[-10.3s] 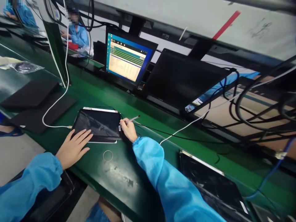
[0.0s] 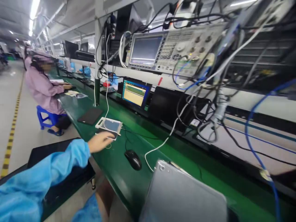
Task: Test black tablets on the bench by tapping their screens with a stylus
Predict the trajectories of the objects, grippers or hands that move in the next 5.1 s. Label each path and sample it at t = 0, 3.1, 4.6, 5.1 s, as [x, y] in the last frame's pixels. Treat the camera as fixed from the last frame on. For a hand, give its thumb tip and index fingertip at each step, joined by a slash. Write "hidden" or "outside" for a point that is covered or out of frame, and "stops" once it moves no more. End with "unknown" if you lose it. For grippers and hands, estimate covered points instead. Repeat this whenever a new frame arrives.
white charging cable: [164, 143] [164, 143] hidden [166, 133]
left hand: [115, 140]/[116, 139] [166, 180]/[169, 173] unknown

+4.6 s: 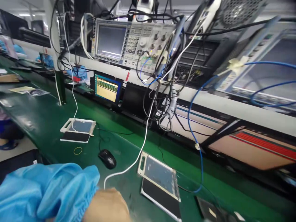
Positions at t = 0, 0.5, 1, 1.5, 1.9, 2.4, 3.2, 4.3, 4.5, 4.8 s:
black tablet with screen film: hidden hidden hidden [133, 191] [121, 179] [113, 175] [91, 150] [80, 131] stops
silver stylus: hidden hidden hidden hidden [168, 217] [159, 210] [131, 166] [95, 132] stops
white charging cable: [76, 108] [76, 108] [76, 108] [78, 106] [50, 110] [44, 110] [54, 111] [59, 104] stops

